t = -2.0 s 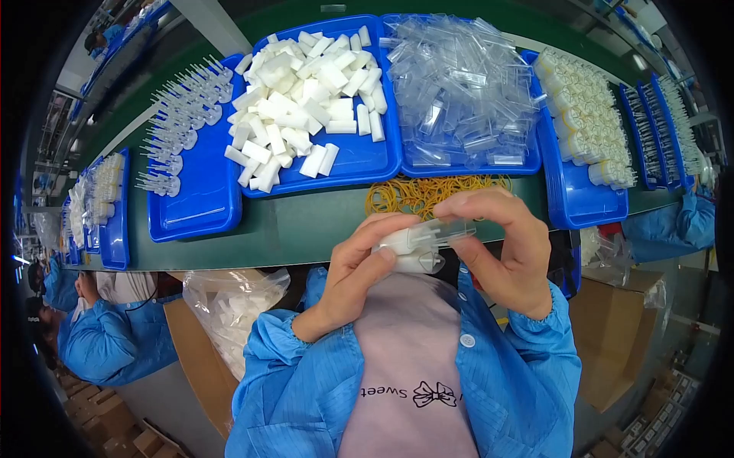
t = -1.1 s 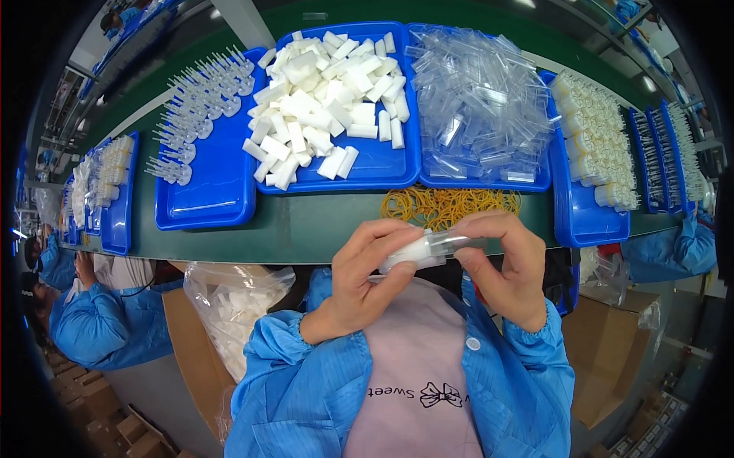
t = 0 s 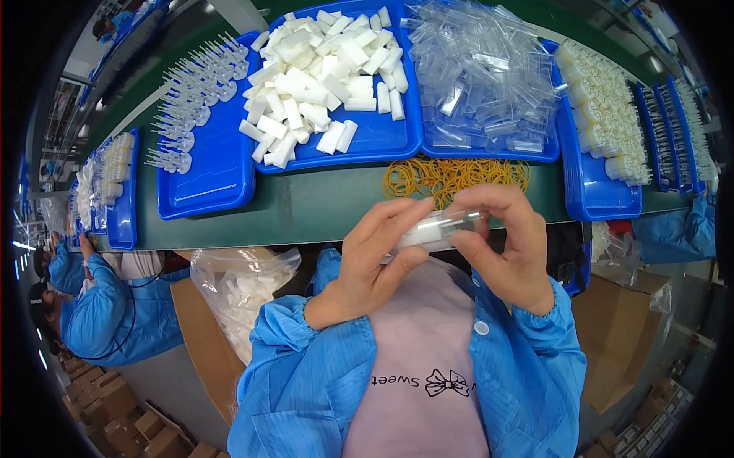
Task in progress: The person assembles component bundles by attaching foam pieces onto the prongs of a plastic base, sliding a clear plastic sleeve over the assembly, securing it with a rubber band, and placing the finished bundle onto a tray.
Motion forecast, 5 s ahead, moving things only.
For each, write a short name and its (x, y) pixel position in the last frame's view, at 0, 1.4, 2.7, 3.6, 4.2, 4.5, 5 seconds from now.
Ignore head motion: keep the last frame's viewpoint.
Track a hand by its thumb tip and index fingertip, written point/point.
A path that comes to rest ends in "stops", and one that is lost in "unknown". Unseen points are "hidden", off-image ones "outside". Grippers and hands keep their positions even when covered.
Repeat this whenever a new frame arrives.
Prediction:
white foam bundle on pronged base: (422, 235) (437, 226) (433, 219) (432, 225) (435, 225) (439, 234) (437, 235)
clear plastic sleeve: (456, 222) (442, 225) hidden hidden hidden hidden hidden
clear plastic sleeve: hidden hidden (493, 214) (474, 219) (468, 225) (468, 231) (443, 224)
left hand: (428, 254)/(428, 204) (421, 225)/(443, 205) (422, 244)/(423, 200) (423, 254)/(430, 219) (424, 247)/(434, 219) (427, 238)/(416, 174) (429, 236)/(446, 212)
right hand: (452, 240)/(459, 203) (427, 265)/(442, 182) (512, 219)/(522, 201) (483, 213)/(488, 200) (479, 216)/(482, 207) (481, 219)/(482, 212) (428, 278)/(452, 181)

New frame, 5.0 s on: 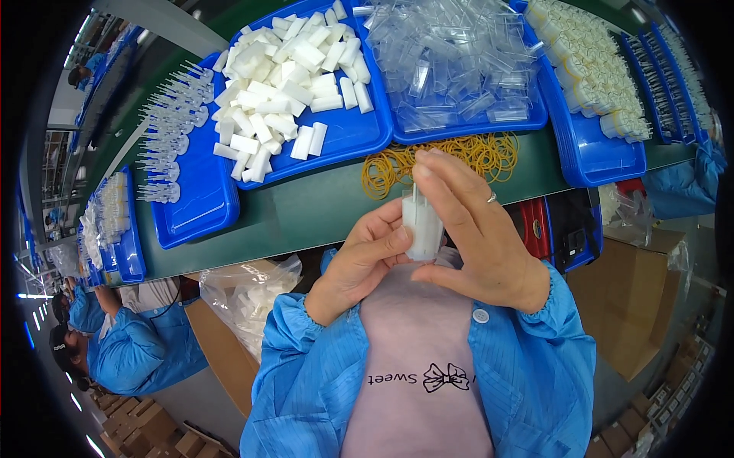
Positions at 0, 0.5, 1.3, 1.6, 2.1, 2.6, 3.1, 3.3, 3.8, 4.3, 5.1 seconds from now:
white foam bundle on pronged base: (421, 226) (413, 216) (381, 199) (388, 206) (390, 214) (390, 215) (396, 214) (398, 216) (399, 217) (419, 215) (399, 215)
clear plastic sleeve: hidden hidden (430, 160) (435, 179) (437, 191) (430, 195) (433, 196) (431, 199) (424, 209) (423, 182) (402, 211)
left hand: (410, 229)/(430, 199) (395, 216)/(421, 196) (378, 220)/(358, 171) (389, 235)/(367, 183) (402, 251)/(368, 191) (404, 247)/(382, 202) (403, 240)/(395, 204) (399, 240)/(397, 205) (397, 241)/(389, 202) (404, 206)/(434, 187) (381, 180)/(418, 178)
right hand: (417, 272)/(417, 169) (413, 253)/(410, 178) (461, 146)/(448, 135) (463, 169)/(452, 156) (461, 176)/(455, 166) (450, 183)/(446, 166) (449, 183)/(445, 166) (447, 186)/(444, 171) (438, 201)/(434, 185) (441, 213)/(429, 147) (406, 243)/(377, 179)

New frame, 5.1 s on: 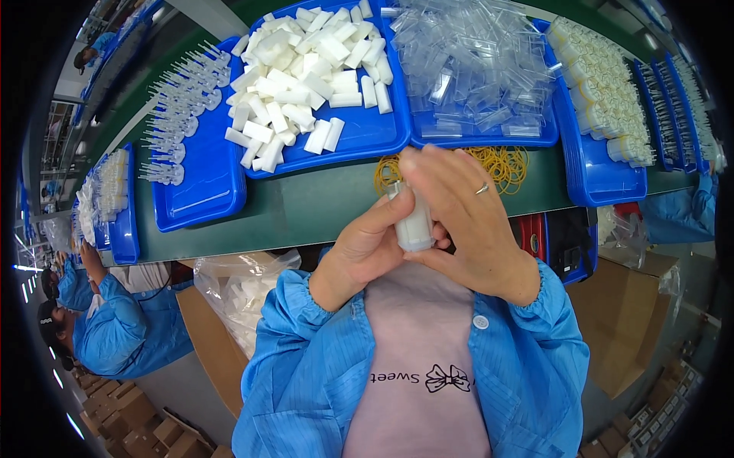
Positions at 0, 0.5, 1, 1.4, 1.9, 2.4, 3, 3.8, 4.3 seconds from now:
white foam bundle on pronged base: (412, 218) (399, 225) (396, 213) (397, 211) (389, 227) (324, 216) (344, 199) (371, 201) (354, 211)
yellow rubber band: hidden hidden hidden hidden hidden hidden hidden (422, 223) (433, 249)
left hand: (398, 182)/(432, 183) (401, 208)/(431, 195) (408, 202)/(427, 180) (411, 196)/(421, 173) (412, 229)/(416, 192) (331, 206)/(339, 183) (376, 208)/(352, 150) (411, 244)/(401, 197) (354, 244)/(384, 187)
right hand: (415, 247)/(398, 180) (413, 251)/(400, 190) (412, 237)/(402, 176) (416, 233)/(400, 178) (400, 250)/(386, 196) (404, 203)/(404, 171) (408, 159)/(416, 160) (441, 242)/(439, 223) (515, 307)/(478, 297)

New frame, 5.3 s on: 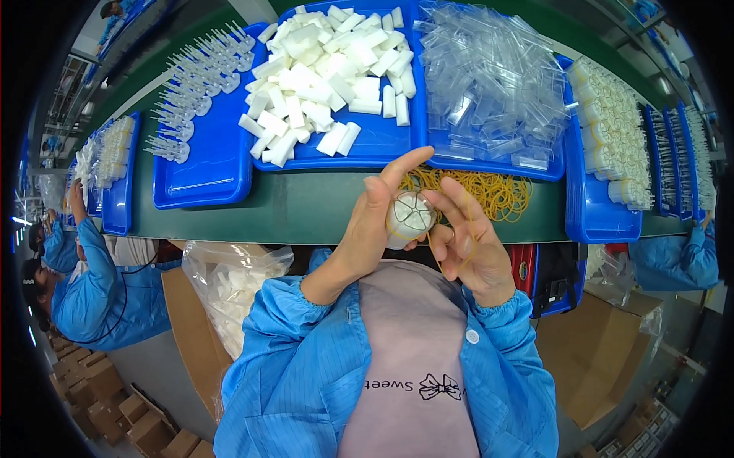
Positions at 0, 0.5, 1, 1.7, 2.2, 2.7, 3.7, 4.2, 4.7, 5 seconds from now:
white foam bundle on pronged base: (408, 219) (440, 254) (440, 234) (441, 231) (545, 212) (613, 191) stops
yellow rubber band: (436, 238) (423, 271) (453, 236) (447, 230) (551, 214) (611, 190) (678, 222) hidden hidden hidden
pronged plastic base: (173, 150) (173, 150) (173, 150) (173, 150) hidden hidden hidden (154, 145) (231, 173) (250, 181)
left hand: (368, 172)/(428, 157) (451, 236)/(458, 185) (423, 258)/(411, 192) (430, 254)/(432, 208) (374, 214)/(356, 164) (196, 151)/(198, 140) (173, 149)/(163, 134) (153, 164)/(146, 153) (238, 197)/(219, 182) (259, 203)/(243, 188)
right hand: (467, 239)/(442, 178) (423, 271)/(431, 234) (452, 274)/(470, 212) (435, 266)/(466, 218) (540, 235)/(575, 210) (609, 199)/(630, 186) unknown

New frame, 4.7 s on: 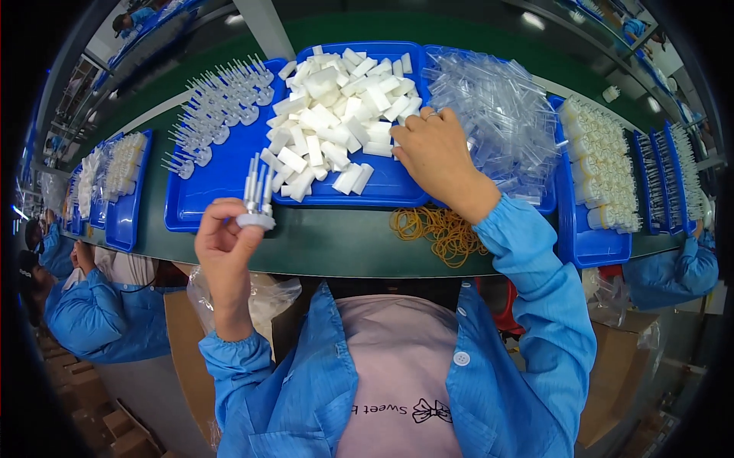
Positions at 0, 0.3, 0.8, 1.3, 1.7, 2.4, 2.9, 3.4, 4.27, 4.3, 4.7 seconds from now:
pronged plastic base: (257, 206) (272, 214) (351, 226) (365, 224) (374, 223) (318, 209) (364, 209) (361, 206) (377, 229) (379, 231) (384, 233)
white foam piece: (410, 153) (409, 151) (408, 149) (407, 170) (396, 220) (333, 196) (390, 203) (390, 200) (403, 234) (406, 234) (410, 238)
white foam piece: (400, 154) (400, 154) (400, 154) (400, 154) (400, 154) (389, 159) (397, 143) (395, 155) (412, 191) (414, 193) (407, 217)
left hand: (260, 229)/(242, 213) (281, 236)/(265, 220) (350, 246)/(348, 230) (361, 245)/(359, 230) (379, 250)/(371, 223) (312, 223)/(303, 203) (365, 229)/(372, 214) (371, 228)/(377, 211) (371, 258)/(385, 243) (373, 262)/(388, 249) (375, 260)/(385, 242)
right hand: (400, 152)/(400, 140) (396, 162)/(396, 144) (418, 128)/(406, 127) (415, 143)/(402, 148) (406, 202)/(406, 200) (395, 164)/(392, 159) (401, 122)/(388, 117) (399, 124)/(384, 137) (413, 164)/(418, 167) (415, 168)/(420, 172) (412, 197)/(422, 200)

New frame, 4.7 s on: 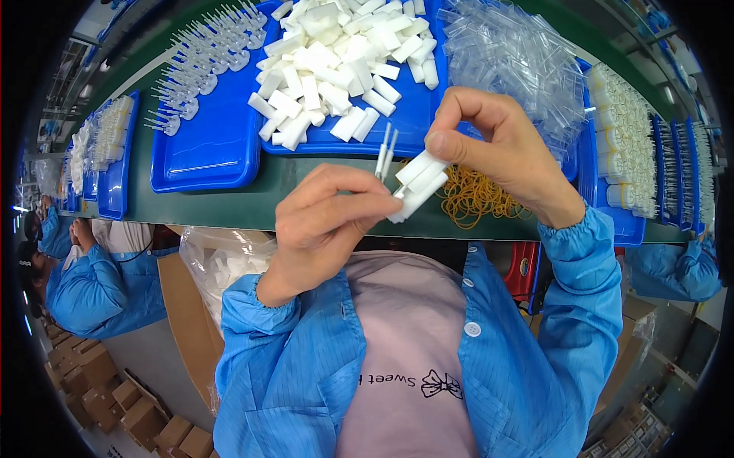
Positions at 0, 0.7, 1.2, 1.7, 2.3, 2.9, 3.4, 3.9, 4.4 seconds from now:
pronged plastic base: (396, 192) (385, 202) (366, 183) (318, 161) (336, 166) (334, 172) (335, 173) (330, 157) (311, 159)
white foam piece: (422, 195) (414, 192) (388, 178) hidden hidden hidden hidden hidden hidden
white foam piece: (420, 169) (405, 175) (364, 161) hidden hidden hidden hidden hidden hidden
white foam piece: hidden hidden hidden (369, 86) (356, 84) (348, 136) (342, 160) (331, 139) hidden
left hand: (379, 218)/(392, 198) (378, 226)/(334, 162) (351, 203)/(338, 165) (307, 173)/(307, 154) (317, 179)/(319, 161) (328, 189)/(304, 145) (327, 189)/(287, 141) (314, 175)/(302, 154) (297, 173)/(293, 154)
right hand: (428, 146)/(439, 151) (421, 154)/(408, 138) (384, 141)/(386, 128) (367, 93)/(364, 82) (366, 64)/(345, 66) (348, 108)/(338, 104) (344, 137)/(347, 127) (346, 100)/(337, 74) (361, 91)/(364, 80)

